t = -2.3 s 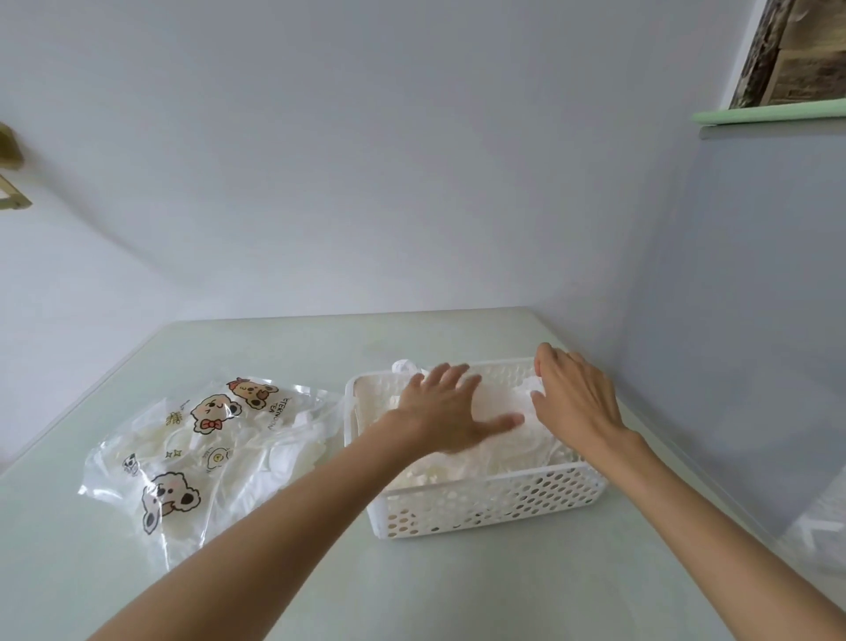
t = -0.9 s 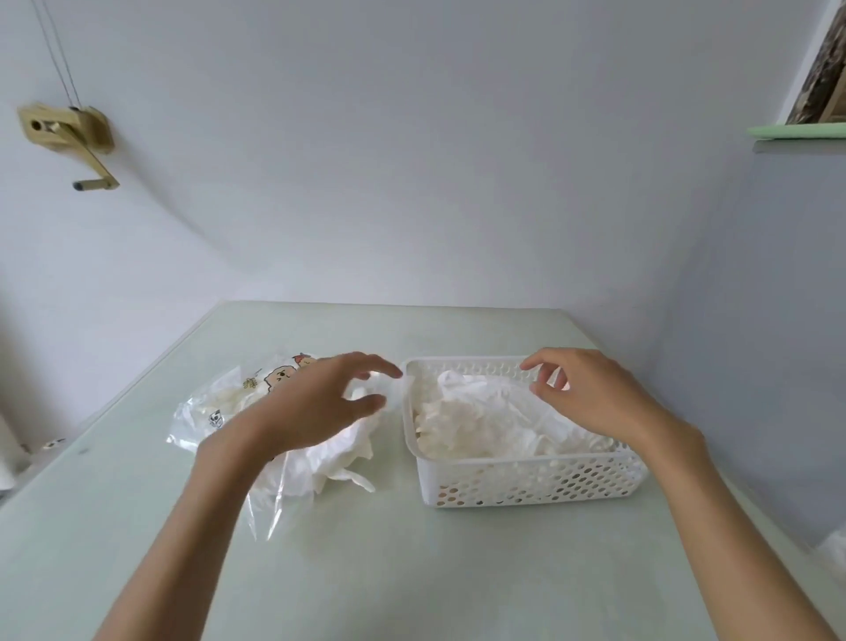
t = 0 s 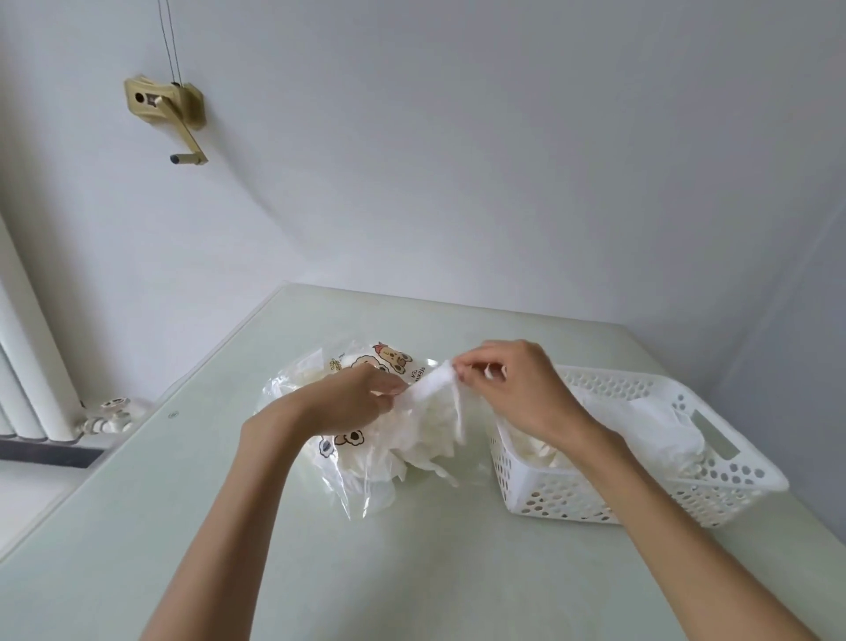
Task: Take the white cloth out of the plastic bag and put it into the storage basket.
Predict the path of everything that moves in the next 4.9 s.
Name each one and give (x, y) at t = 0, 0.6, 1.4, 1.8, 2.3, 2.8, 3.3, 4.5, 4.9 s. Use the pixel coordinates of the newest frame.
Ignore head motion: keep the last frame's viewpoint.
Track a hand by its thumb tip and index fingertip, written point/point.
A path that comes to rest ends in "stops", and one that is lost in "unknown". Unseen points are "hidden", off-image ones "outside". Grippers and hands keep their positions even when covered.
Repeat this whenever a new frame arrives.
white cloth: (428, 410) (512, 360) (630, 368) (646, 392) (643, 416) (634, 360) (629, 385) (596, 436) (620, 428)
left hand: (386, 399)/(416, 396) (470, 405)/(471, 341) (661, 278)/(654, 271) (634, 320)/(625, 327) (634, 381)/(630, 385) (579, 323)/(575, 364) (591, 335)/(574, 358) (593, 473)/(561, 407) (496, 394)/(503, 387)
right hand: (450, 379)/(443, 384) (544, 317)/(524, 326) (627, 342)/(613, 331) (658, 374)/(636, 337) (660, 378)/(634, 357) (681, 362)/(646, 345) (688, 321)/(676, 361) (621, 454)/(613, 418) (666, 373)/(634, 353)

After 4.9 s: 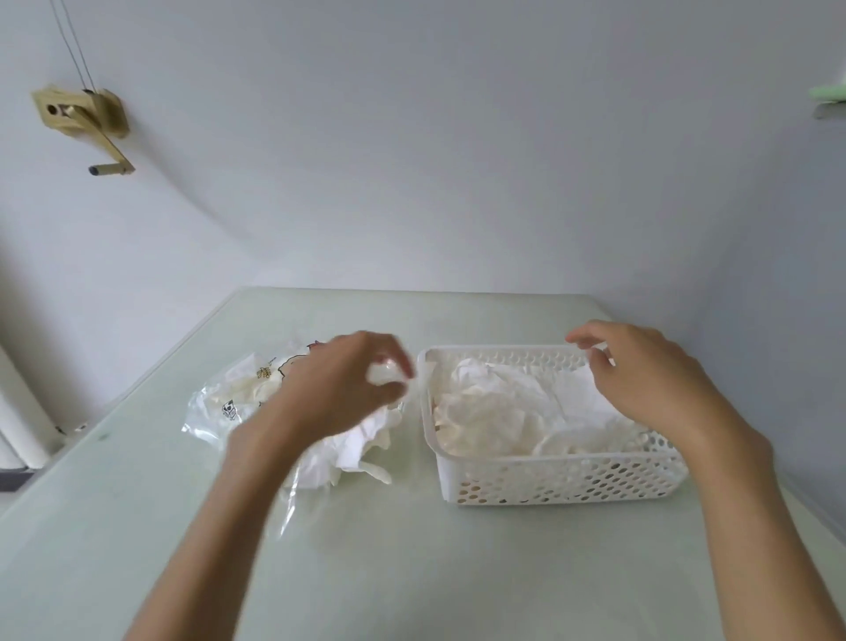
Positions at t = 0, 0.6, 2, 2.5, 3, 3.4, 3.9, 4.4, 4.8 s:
white cloth: hidden (336, 427) (440, 331) (551, 329) (611, 335) (610, 339) (574, 362) (569, 351) (565, 319)
left hand: (412, 385)/(418, 376) (317, 414)/(341, 408) (415, 270)/(429, 289) (547, 247)/(549, 270) (558, 353)/(575, 368) (575, 342)/(564, 351) (535, 320)/(493, 359) (525, 324)/(545, 369) (502, 275)/(482, 326)
right hand: (592, 344)/(563, 326) (349, 413)/(348, 410) (486, 317)/(463, 310) (535, 300)/(536, 305) (609, 276)/(606, 265) (648, 262)/(630, 251) (634, 322)/(590, 326) (647, 289)/(623, 307) (649, 247)/(663, 285)

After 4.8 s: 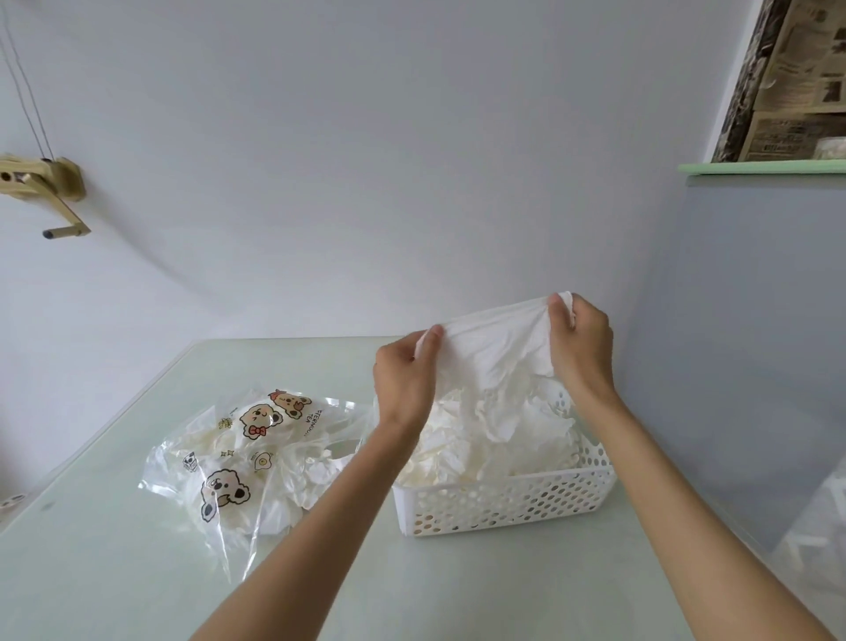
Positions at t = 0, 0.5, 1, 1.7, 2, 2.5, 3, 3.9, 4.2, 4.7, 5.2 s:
white cloth: (492, 359) (483, 411) (492, 431) (495, 443) (500, 433) (481, 436) stops
white cloth: hidden hidden hidden hidden hidden hidden (283, 480) (301, 449) (298, 463) (321, 447) (361, 424)
left hand: (439, 324)/(425, 368) (430, 350)/(416, 373) (458, 426)/(449, 399) (482, 481)/(463, 425) (503, 453)/(478, 393) (277, 441)/(274, 438) (246, 450)/(266, 452) (315, 465)/(316, 429) (302, 441)/(280, 457) (288, 480)/(296, 441) (304, 476)/(310, 447)
right hand: (555, 297)/(566, 328) (531, 363)/(531, 388) (516, 394)/(532, 379) (520, 456)/(523, 425) (527, 430)/(516, 411) (342, 426)/(333, 430) (299, 487)/(313, 505) (304, 429)/(303, 442) (308, 467)/(338, 441) (340, 412)/(341, 424) (392, 375)/(391, 395)

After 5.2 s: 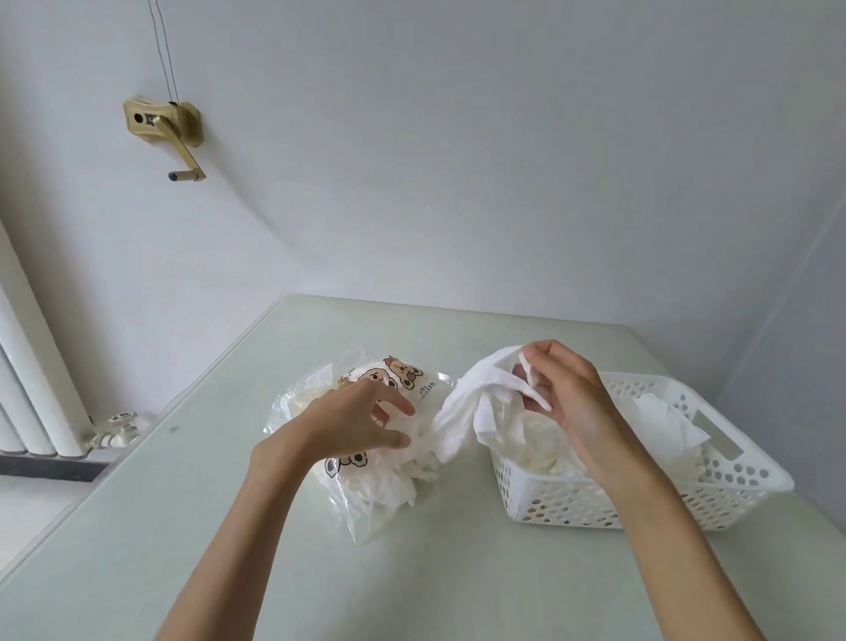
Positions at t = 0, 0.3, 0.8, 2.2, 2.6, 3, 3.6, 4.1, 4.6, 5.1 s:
white cloth: (486, 399) (523, 378) (620, 351) (749, 389) (720, 417) (697, 387) (655, 328) (606, 424) (605, 419) (612, 439)
left hand: (414, 442)/(418, 414) (471, 449)/(454, 392) (520, 300)/(514, 319) (681, 381)/(668, 393) (681, 348)/(661, 358) (623, 332)/(603, 348) (565, 242)/(562, 261) (581, 363)/(565, 363) (584, 349)/(586, 336) (591, 480)/(580, 398)
right hand: (522, 352)/(524, 373) (564, 331)/(552, 338) (690, 349)/(674, 341) (740, 336)/(703, 335) (718, 381)/(684, 383) (750, 311)/(714, 316) (723, 253)/(717, 264) (661, 391)/(663, 395) (654, 401)/(661, 374) (628, 470)/(620, 418)

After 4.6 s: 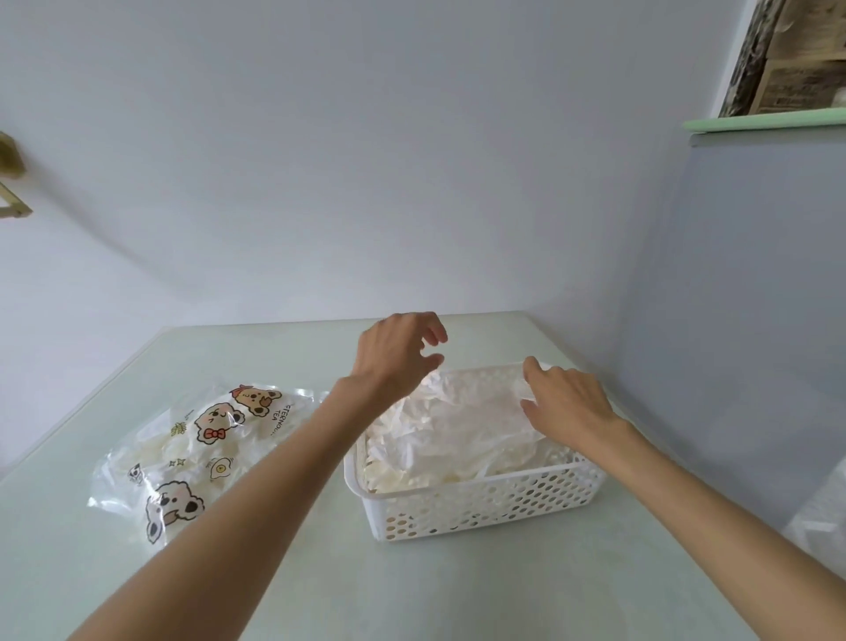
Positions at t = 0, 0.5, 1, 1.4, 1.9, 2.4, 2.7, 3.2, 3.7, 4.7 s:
white cloth: (469, 416) (477, 435) (469, 433) stops
white cloth: hidden hidden hidden hidden hidden (250, 465) (223, 460) (275, 417) (295, 451) (405, 369)
left hand: (442, 348)/(444, 335) (465, 480)/(457, 396) (457, 437)/(453, 410) (352, 412)/(362, 402) (212, 469)/(236, 457) (215, 462)/(247, 418) (240, 480)/(259, 408) (252, 481)/(274, 407) (260, 484)/(277, 410) (323, 318)/(331, 354)
right hand: (520, 389)/(526, 360) (498, 462)/(497, 409) (537, 415)/(505, 385) (513, 395)/(502, 379) (289, 459)/(275, 468) (276, 455)/(272, 469) (254, 437)/(254, 451) (347, 353)/(336, 363) (313, 442)/(325, 428) (452, 379)/(444, 391)

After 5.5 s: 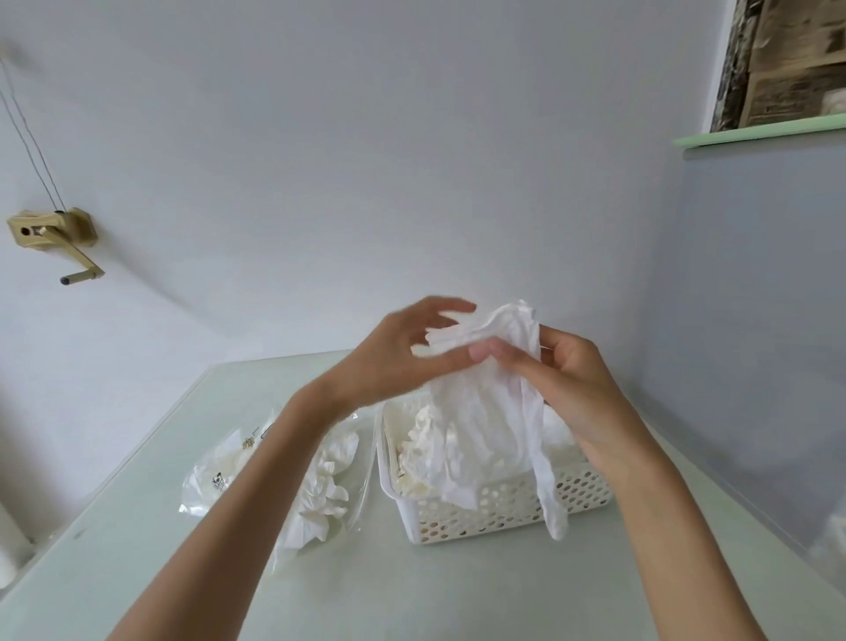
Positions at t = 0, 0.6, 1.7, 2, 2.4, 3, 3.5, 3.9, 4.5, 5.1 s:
white cloth: (486, 403) (486, 419) (478, 364) (449, 375) (495, 428) (489, 428) (490, 432) (491, 443) (496, 442) (491, 437)
left hand: (490, 345)/(482, 313) (482, 359)/(480, 373) (444, 296)/(443, 309) (427, 310)/(423, 321) (489, 375)/(476, 377) (453, 426)/(433, 416) (461, 390)/(482, 372) (491, 483)/(465, 406) (482, 484)/(459, 410) (302, 471)/(304, 445)
right hand: (488, 341)/(481, 341) (488, 381)/(486, 337) (538, 280)/(550, 316) (510, 325)/(517, 362) (549, 376)/(552, 383) (541, 380)/(547, 386) (539, 385)/(537, 358) (513, 460)/(505, 412) (549, 456)/(521, 417) (380, 428)/(367, 428)

